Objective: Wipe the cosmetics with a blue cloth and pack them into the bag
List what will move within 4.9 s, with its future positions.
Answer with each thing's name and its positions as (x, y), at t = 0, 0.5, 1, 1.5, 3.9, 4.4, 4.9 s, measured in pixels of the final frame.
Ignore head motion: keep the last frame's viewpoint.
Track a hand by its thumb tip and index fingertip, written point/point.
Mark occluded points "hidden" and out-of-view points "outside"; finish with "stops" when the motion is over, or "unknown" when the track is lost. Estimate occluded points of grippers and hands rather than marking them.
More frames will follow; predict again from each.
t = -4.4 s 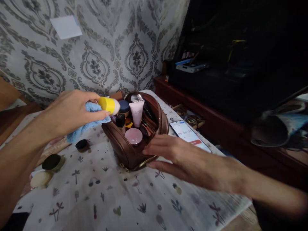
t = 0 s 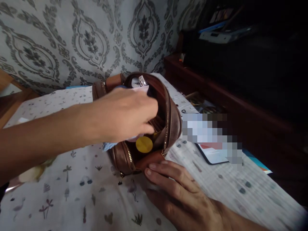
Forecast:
blue cloth: (110, 146) (99, 175) (106, 179) (112, 182) (107, 194) (104, 198) (102, 197)
brown leather cosmetic bag: (140, 130) (139, 126) (135, 126) (132, 129) (125, 135) (126, 137) (128, 137)
left hand: (149, 126)/(136, 125) (105, 165)/(116, 137) (108, 168)/(125, 145) (104, 169)/(116, 150) (103, 171)/(109, 153) (101, 173)/(110, 155) (99, 171)/(108, 155)
right hand: (157, 194)/(151, 197) (164, 195)/(146, 184) (143, 176)/(140, 166) (135, 151)/(137, 152) unknown

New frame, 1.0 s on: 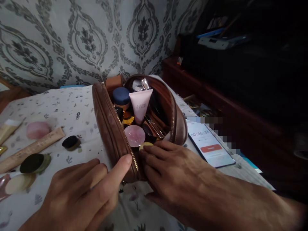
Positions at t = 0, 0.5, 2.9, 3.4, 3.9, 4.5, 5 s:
blue cloth: (111, 193) (117, 195) (113, 211) (110, 218) (107, 216) (110, 212) (106, 213)
brown leather cosmetic bag: (139, 131) (136, 136) (131, 143) (132, 146) (134, 145) (137, 145) (146, 154)
white and purple toothpaste tube with pink cap: hidden (110, 109) hidden hidden (107, 114) (119, 121) (119, 121)
bottle with square black cap: (118, 114) (118, 114) (118, 114) (118, 114) (118, 114) (118, 114) (121, 137)
left hand: (111, 178)/(132, 155) (106, 179)/(121, 160) (106, 183)/(115, 165) (105, 186)/(116, 167) (102, 184)/(114, 166) (102, 183)/(118, 166) (129, 152)/(121, 142)
right hand: (147, 185)/(144, 174) (143, 162)/(143, 162) unknown

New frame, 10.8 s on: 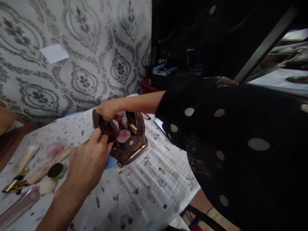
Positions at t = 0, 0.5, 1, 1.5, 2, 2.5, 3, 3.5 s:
blue cloth: (111, 162) (112, 162) (112, 162) (109, 161) (111, 162) (111, 162) (107, 159) (103, 145)
white and purple toothpaste tube with pink cap: hidden hidden hidden (114, 127) (114, 131) (113, 131) (113, 132) (119, 122)
bottle with square black cap: hidden hidden hidden hidden (111, 139) (113, 138) (120, 122) (128, 105)
left hand: (109, 141)/(104, 144) (110, 141)/(104, 142) (109, 141)/(104, 144) (107, 140)/(103, 141) (109, 141)/(104, 141) (108, 140)/(106, 139) (110, 136)/(109, 137) (117, 124)/(113, 122)

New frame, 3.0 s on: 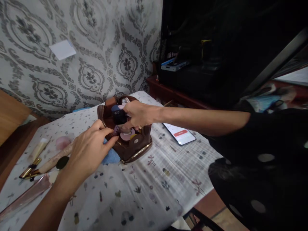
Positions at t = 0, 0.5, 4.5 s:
blue cloth: (111, 157) (108, 142) (91, 111)
white and purple toothpaste tube with pink cap: (117, 130) (124, 120) (99, 93)
bottle with square black cap: (124, 120) (133, 102) (116, 121)
left hand: (114, 134)/(113, 135) (122, 122)/(118, 119) (100, 90)/(93, 90)

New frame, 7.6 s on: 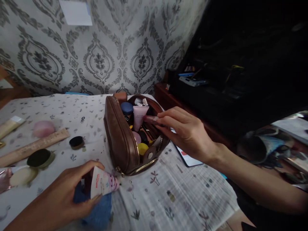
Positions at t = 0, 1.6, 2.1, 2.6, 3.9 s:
blue cloth: (98, 207) hidden (146, 189) (149, 189) hidden
white and purple toothpaste tube with pink cap: (103, 184) (140, 195) (159, 162) (174, 135) (158, 146)
pink lip gloss: (152, 120) (151, 129) stops
right hand: (158, 123)/(154, 126) (179, 218)/(160, 179) unknown

